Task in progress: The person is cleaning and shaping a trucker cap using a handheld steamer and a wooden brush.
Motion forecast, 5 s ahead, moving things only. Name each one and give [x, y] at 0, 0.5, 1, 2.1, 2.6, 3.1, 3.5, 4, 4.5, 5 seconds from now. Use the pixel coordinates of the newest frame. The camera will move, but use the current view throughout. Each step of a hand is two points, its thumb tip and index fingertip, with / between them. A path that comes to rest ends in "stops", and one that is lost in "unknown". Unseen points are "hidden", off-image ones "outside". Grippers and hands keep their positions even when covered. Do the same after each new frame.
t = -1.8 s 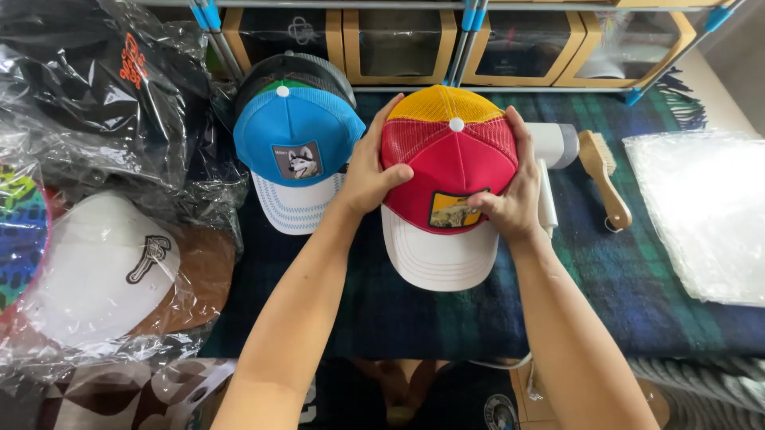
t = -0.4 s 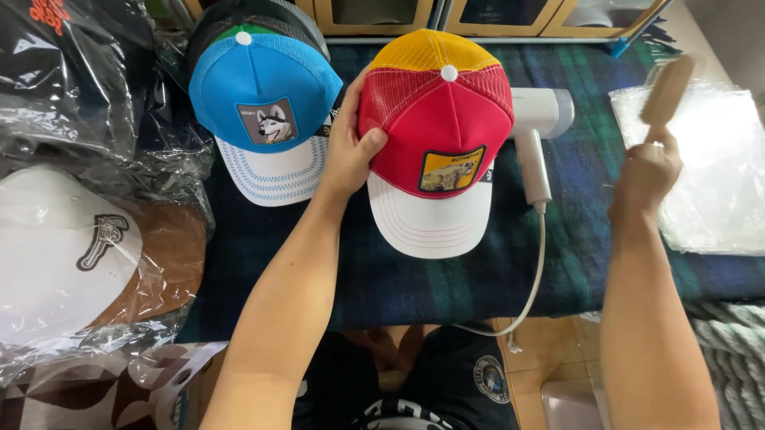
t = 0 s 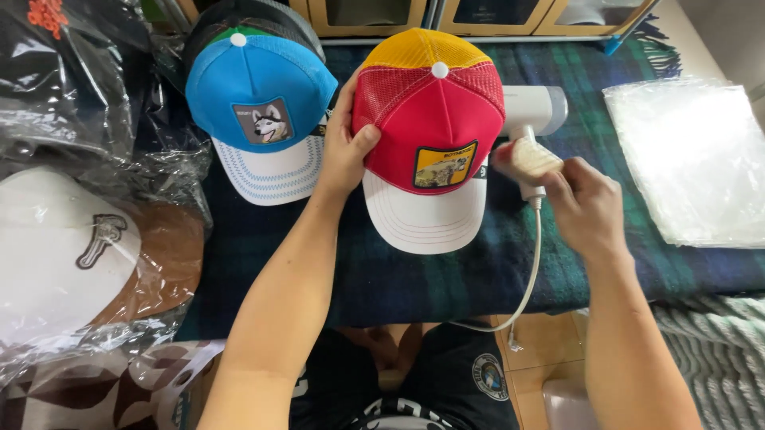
wooden brush: [540, 167] [525, 192] [416, 199] [486, 220] [518, 184] [494, 190] [528, 119] [544, 55] [482, 66] [541, 111]
left hand: [376, 125]/[372, 67] [381, 129]/[372, 68] [380, 131]/[375, 70] [394, 136]/[381, 63] [393, 133]/[381, 65] [396, 135]/[384, 67] [394, 135]/[381, 65] [398, 135]/[385, 66] [336, 104]/[378, 65] [355, 108]/[384, 64]
right hand: [549, 175]/[564, 194] [514, 201]/[552, 200] [404, 214]/[453, 194] [482, 232]/[504, 211] [512, 191]/[538, 193] [494, 202]/[519, 195] [539, 122]/[535, 154] [538, 36]/[568, 81] [478, 62]/[541, 93] [561, 87]/[552, 141]

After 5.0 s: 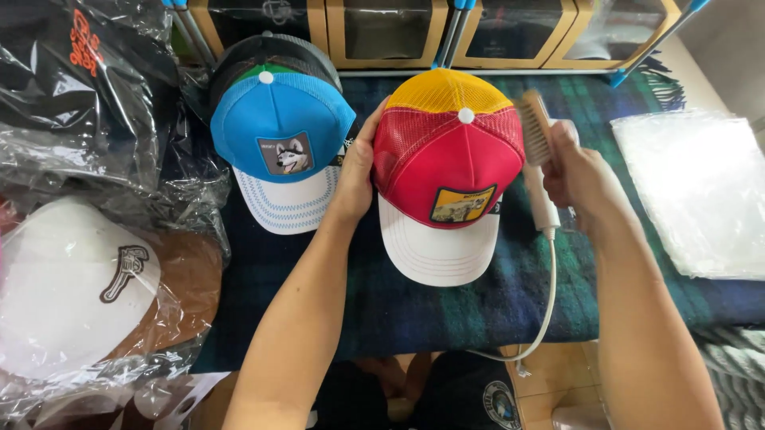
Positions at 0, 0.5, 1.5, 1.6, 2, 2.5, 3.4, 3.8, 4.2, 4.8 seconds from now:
wooden brush: [541, 143] [538, 116] [433, 63] [421, 68] [398, 82] [377, 233] [439, 298] [494, 259] [476, 291] [492, 235]
left hand: [363, 142]/[391, 100] [365, 144]/[392, 105] [345, 136]/[388, 104] [336, 132]/[388, 102] [306, 130]/[397, 114] [298, 124]/[397, 105] [396, 166]/[394, 104] [407, 168]/[396, 103] [402, 168]/[394, 106] [397, 168]/[406, 113]
right hand: [560, 122]/[552, 172] [534, 106]/[556, 144] [408, 44]/[472, 77] [403, 60]/[476, 57] [362, 72]/[434, 71] [400, 226]/[422, 231] [432, 315]/[470, 282] [488, 270]/[516, 253] [470, 306]/[493, 279] [488, 246]/[510, 232]

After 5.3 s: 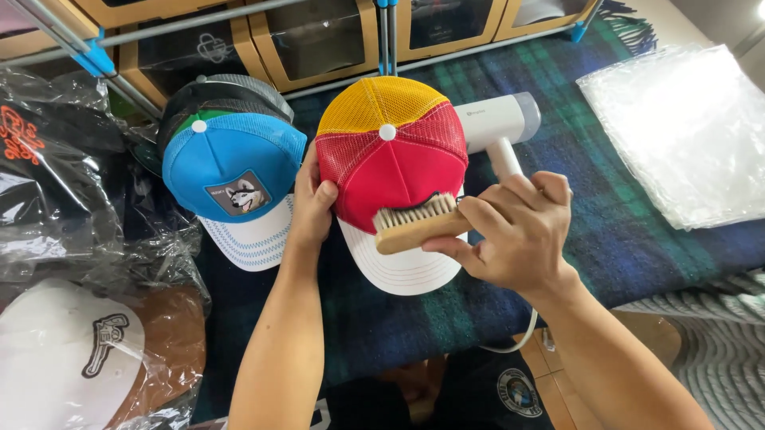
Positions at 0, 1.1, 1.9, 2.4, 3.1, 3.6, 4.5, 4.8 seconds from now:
wooden brush: [440, 225] [480, 149] [457, 86] [438, 73] [417, 67] [317, 97] [381, 274] [410, 308]
left hand: [334, 189]/[340, 122] [337, 189]/[337, 118] [331, 186]/[331, 122] [333, 181]/[327, 118] [337, 183]/[327, 121] [265, 167]/[335, 125] [248, 167]/[328, 120] [339, 192]/[329, 117]
right hand: [423, 242]/[468, 215] [499, 143]/[480, 185] [456, 66]/[486, 110] [436, 52]/[476, 103] [394, 73]/[428, 106] [263, 124]/[392, 97] [374, 299]/[427, 268] [402, 330]/[442, 276]

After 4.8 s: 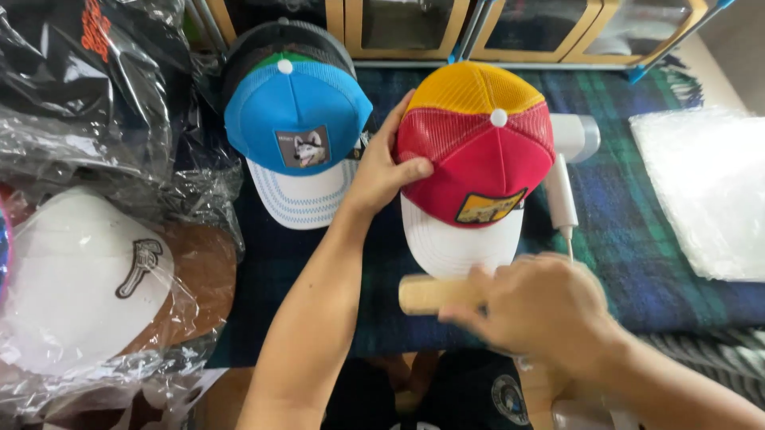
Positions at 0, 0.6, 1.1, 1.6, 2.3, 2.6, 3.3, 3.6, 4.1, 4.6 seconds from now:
red and yellow trucker cap with white brim: [472, 166] [469, 167] [469, 168] [511, 174] [491, 10] [293, 4] [470, 61] [484, 73] [442, 66] [522, 102]
wooden brush: [452, 295] [512, 268] [494, 281] [633, 187] [614, 185] [639, 184] [546, 208] [514, 274] [511, 290] [527, 211]
left hand: [429, 165]/[418, 92] [441, 168]/[418, 90] [433, 168]/[416, 94] [528, 265]/[529, 227] [436, 130]/[421, 101] [248, 187]/[166, 160] [393, 206]/[450, 158] [403, 200]/[454, 155] [364, 219]/[412, 142] [471, 235]/[449, 170]
right hand: [443, 314]/[487, 272] [507, 280]/[536, 269] [483, 293]/[522, 271] [627, 196]/[633, 222] [613, 194]/[614, 217] [637, 197]/[655, 195] [569, 245]/[565, 228] [539, 293]/[531, 263] [541, 302]/[520, 272] [548, 242]/[533, 206]

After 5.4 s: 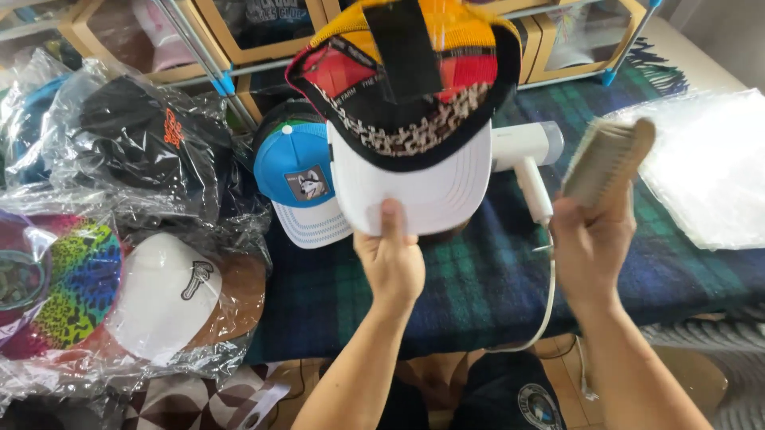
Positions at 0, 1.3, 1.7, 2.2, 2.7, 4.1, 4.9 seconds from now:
red and yellow trucker cap with white brim: [406, 105] [475, 141] [494, 144] [455, 136] [499, 151] [467, 237] [464, 202]
wooden brush: [601, 177] [522, 189] [496, 224] [658, 177] [642, 210] [579, 155] [664, 173]
left hand: [389, 204]/[380, 168] [367, 203]/[379, 166] [385, 207]/[427, 207] [345, 207]/[355, 171] [431, 213]/[400, 147] [400, 233]/[422, 161] [377, 179]/[384, 137]
right hand: [560, 200]/[601, 147] [525, 212]/[554, 215] [494, 243]/[514, 244] [602, 179]/[613, 169] [544, 219]/[562, 198] [568, 181]/[610, 148] [596, 204]/[603, 175]

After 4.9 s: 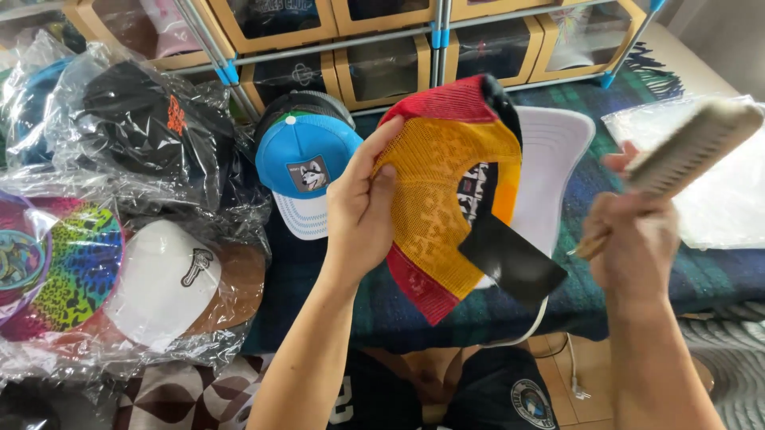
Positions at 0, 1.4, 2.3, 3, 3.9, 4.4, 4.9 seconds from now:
red and yellow trucker cap with white brim: [472, 191] [460, 136] [489, 95] [438, 139] [430, 176] [426, 177] [427, 185]
wooden brush: [669, 167] [484, 208] [645, 278] [473, 249] [612, 173] [605, 190] hidden
white handheld steamer: [0, 0] [0, 0] [0, 0] [0, 0] [0, 0] [0, 0] [543, 108]
left hand: [388, 165]/[396, 123] [391, 170]/[435, 142] [437, 128]/[442, 122] [396, 115]/[402, 107] [389, 116]/[389, 89] [438, 113]/[434, 95] [360, 142]/[395, 145]
right hand: [601, 197]/[609, 169] [476, 225]/[517, 223] [579, 190]/[597, 178] [488, 218]/[475, 197] [569, 187]/[638, 179] [518, 188]/[552, 215] [556, 192]/[559, 172]

